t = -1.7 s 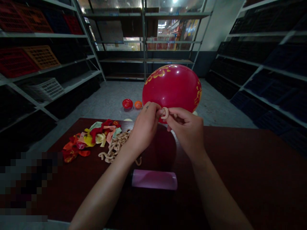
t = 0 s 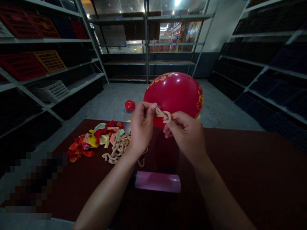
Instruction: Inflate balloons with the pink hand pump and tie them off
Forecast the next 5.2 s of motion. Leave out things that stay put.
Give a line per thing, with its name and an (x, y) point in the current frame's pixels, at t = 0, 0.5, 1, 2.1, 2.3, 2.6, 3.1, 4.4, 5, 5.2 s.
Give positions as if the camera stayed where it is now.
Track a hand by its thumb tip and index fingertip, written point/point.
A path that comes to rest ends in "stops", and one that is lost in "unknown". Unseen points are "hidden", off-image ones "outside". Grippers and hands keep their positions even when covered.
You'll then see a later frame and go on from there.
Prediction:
red balloon with gold print: (174, 97) (173, 74) (169, 91) (164, 96) (163, 96) (162, 96) (170, 53) (149, 134) stops
tan balloon clip: (164, 115) (152, 113) (161, 115) (159, 115) (157, 115) (157, 115) (166, 94) hidden hidden hidden
pink hand pump: (154, 181) (154, 181) (154, 181) (154, 181) (154, 181) (154, 181) (154, 181) (149, 179) (153, 177) (163, 175)
pale yellow balloon: (105, 141) (105, 141) (105, 141) (105, 141) (105, 141) (105, 141) (105, 141) (105, 141) (94, 143) (102, 158)
left hand: (155, 104)/(155, 110) (142, 98)/(153, 106) (156, 104)/(156, 112) (152, 104)/(152, 112) (147, 102)/(148, 112) (148, 103)/(148, 111) (166, 89)/(163, 89) (107, 145)/(107, 146) (90, 146)/(89, 148) (99, 161)/(100, 165)
right hand: (165, 117)/(165, 124) (161, 123)/(161, 128) (166, 117)/(165, 122) (165, 118)/(165, 125) (166, 119)/(165, 125) (167, 120)/(166, 126) (179, 127)/(174, 126) (145, 185)/(147, 168) (149, 180)/(155, 165) (158, 183)/(165, 167)

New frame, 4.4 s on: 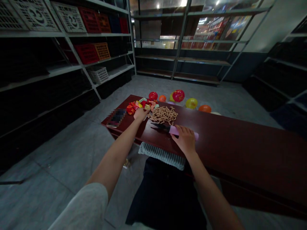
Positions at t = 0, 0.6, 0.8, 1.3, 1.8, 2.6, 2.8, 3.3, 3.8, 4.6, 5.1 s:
pink hand pump: (176, 131) (180, 129) (187, 129) (191, 142) (196, 146) (195, 146) (196, 147) (201, 148) (200, 155) (189, 145) (191, 149)
pale yellow balloon: (147, 107) (148, 103) (153, 111) (165, 116) (164, 117) (168, 119) (168, 119) (169, 121) (166, 123) (160, 115) (163, 117)
left hand: (149, 111)/(147, 112) (147, 103)/(148, 103) (152, 111)/(154, 112) (163, 115)/(166, 114) (162, 115)/(166, 114) (170, 118)/(173, 120) (172, 119)/(174, 121) (175, 120)/(179, 121) (172, 119)/(181, 121) (167, 106)/(178, 112) (180, 115)/(183, 114)
right hand: (173, 133)/(175, 125) (177, 131)/(182, 124) (183, 131)/(189, 126) (192, 140)/(186, 137) (197, 144)/(188, 144) (195, 144)/(187, 143) (196, 144)/(187, 143) (201, 141)/(190, 148) (198, 148)/(188, 156) (184, 146)/(182, 137) (187, 150)/(183, 141)

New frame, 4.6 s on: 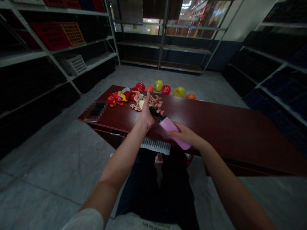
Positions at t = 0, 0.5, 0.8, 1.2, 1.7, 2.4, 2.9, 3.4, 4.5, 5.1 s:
pink hand pump: (172, 130) (174, 134) (171, 127) (168, 124) (178, 121) (177, 118) (178, 121) (187, 120) (185, 123) (178, 116)
pale yellow balloon: (142, 103) (145, 105) (143, 106) (135, 105) (116, 96) (133, 95) (128, 95) (118, 101) (117, 94) (128, 98)
left hand: (148, 92)/(161, 98) (162, 102)/(165, 100) (155, 94)/(159, 102) (146, 97)/(146, 103) (130, 91)/(132, 98) (150, 90)/(155, 99) (141, 91)/(143, 100) (134, 92)/(138, 100) (138, 92)/(136, 97) (150, 90)/(153, 101)
right hand: (168, 132)/(166, 124) (170, 135)/(167, 128) (168, 133)/(170, 125) (169, 131)/(172, 124) (181, 126)/(183, 119) (177, 123)/(181, 118) (179, 127)/(183, 121) (186, 126)/(191, 120) (185, 128)/(189, 122) (178, 122)/(184, 116)

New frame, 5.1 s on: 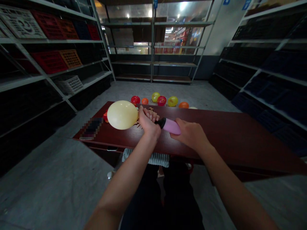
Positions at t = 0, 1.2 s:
pink hand pump: (171, 127) (177, 129)
pale yellow balloon: (122, 115) (105, 114)
left hand: (142, 105)/(146, 116) (126, 103)/(130, 111)

